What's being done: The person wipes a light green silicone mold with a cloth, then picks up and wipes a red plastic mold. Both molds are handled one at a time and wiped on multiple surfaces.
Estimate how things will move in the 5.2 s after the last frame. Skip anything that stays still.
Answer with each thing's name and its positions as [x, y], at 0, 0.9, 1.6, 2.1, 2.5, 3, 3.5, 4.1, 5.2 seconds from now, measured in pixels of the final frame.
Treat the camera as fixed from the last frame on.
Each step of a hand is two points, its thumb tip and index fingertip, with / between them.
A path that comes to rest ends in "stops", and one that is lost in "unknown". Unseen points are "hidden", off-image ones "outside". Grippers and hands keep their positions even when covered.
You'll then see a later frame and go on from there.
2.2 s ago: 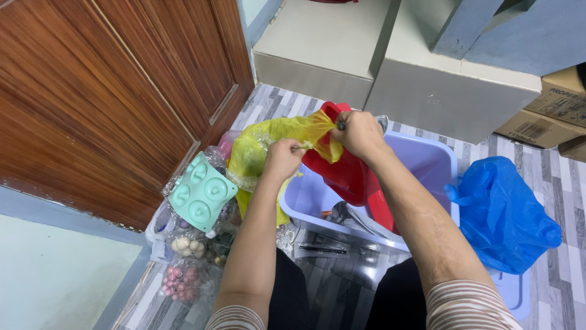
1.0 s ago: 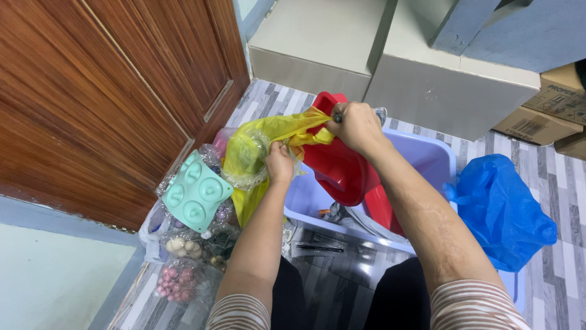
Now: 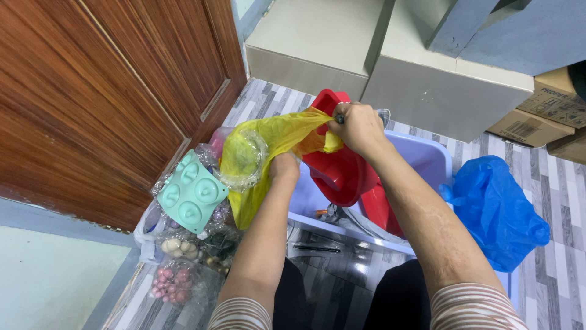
red mold: [337, 163] [321, 165] [362, 149] [368, 165] [377, 182] [375, 195] [390, 214] [376, 208] [378, 204]
gray and white checked cloth: [381, 117] [355, 166] [401, 151] [427, 175] [435, 190] [448, 184] [447, 235] [377, 183] [410, 178]
yellow plastic bag: [261, 156] [257, 156] [261, 164] [246, 167] stops
left hand: [291, 157]/[290, 155] [293, 145]/[300, 140] [252, 170]/[248, 169] [275, 122]/[255, 111] [348, 134]/[349, 137] [350, 152]/[335, 152] [374, 168]/[379, 171] [356, 153]/[374, 157] [356, 155]/[381, 161]
right hand: [331, 125]/[338, 119] [323, 134]/[337, 127] [397, 128]/[395, 124] [433, 142]/[425, 136] [447, 155]/[434, 150] [449, 183]/[471, 154] [384, 186]/[388, 169] [388, 196]/[381, 188] [422, 168]/[422, 161]

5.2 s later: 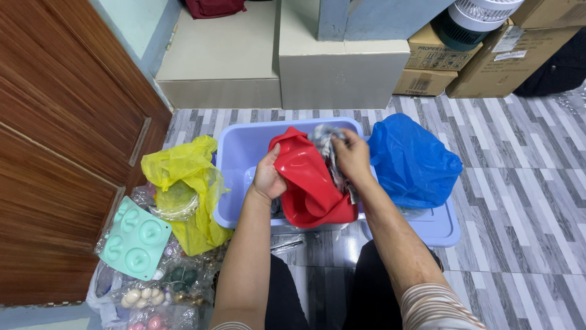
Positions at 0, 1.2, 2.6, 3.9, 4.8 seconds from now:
red mold: [309, 180] [292, 147] [312, 161] [315, 163] [311, 169]
gray and white checked cloth: [328, 148] [322, 145] [354, 190] [369, 173] [312, 147]
left hand: [277, 144]/[299, 142] [247, 135]/[275, 126] [274, 142]/[289, 142] [305, 145]/[313, 155] [294, 147]/[308, 142]
right hand: [334, 137]/[332, 131] [327, 159]/[320, 149] [353, 126]/[347, 127] [335, 147]/[337, 131] [296, 158]/[298, 137]

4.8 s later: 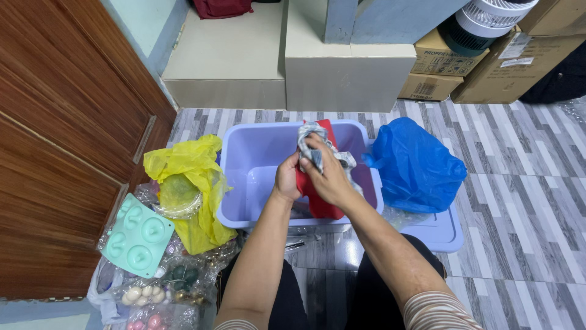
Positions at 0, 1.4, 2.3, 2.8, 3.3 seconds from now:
red mold: [318, 172] [325, 169] [309, 178] [301, 178] [284, 172]
gray and white checked cloth: [320, 151] [370, 139] [313, 154] [306, 160] [306, 163]
left hand: [301, 150]/[315, 146] [300, 158]/[321, 153] [288, 147]/[306, 140] [271, 148]/[287, 139] [251, 150]/[258, 137]
right hand: [304, 161]/[307, 141] [373, 123]/[374, 121] [306, 170]/[304, 158] [302, 180]/[291, 170] [308, 186]/[290, 177]

